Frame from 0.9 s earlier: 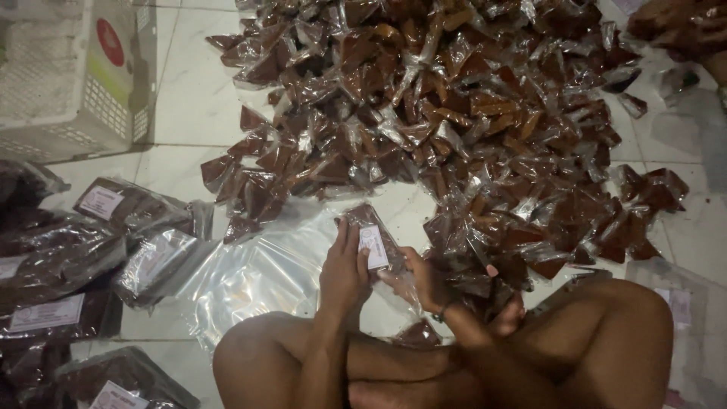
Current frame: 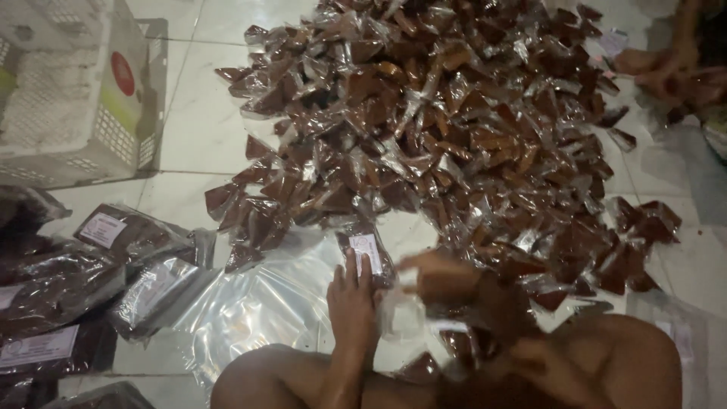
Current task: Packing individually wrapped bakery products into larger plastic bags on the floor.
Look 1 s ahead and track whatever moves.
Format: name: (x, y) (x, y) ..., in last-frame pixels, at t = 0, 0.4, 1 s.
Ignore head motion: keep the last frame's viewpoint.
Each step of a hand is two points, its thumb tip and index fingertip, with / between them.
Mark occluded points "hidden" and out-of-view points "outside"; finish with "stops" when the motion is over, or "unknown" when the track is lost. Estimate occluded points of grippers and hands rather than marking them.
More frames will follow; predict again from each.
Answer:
small wrapped brown cake: hidden (412, 157) (340, 262)
left hand: (379, 293)/(366, 258) (370, 270)/(358, 254) (326, 264)/(337, 241)
right hand: (405, 286)/(400, 263) (420, 162)/(412, 154) (341, 196)/(333, 170)

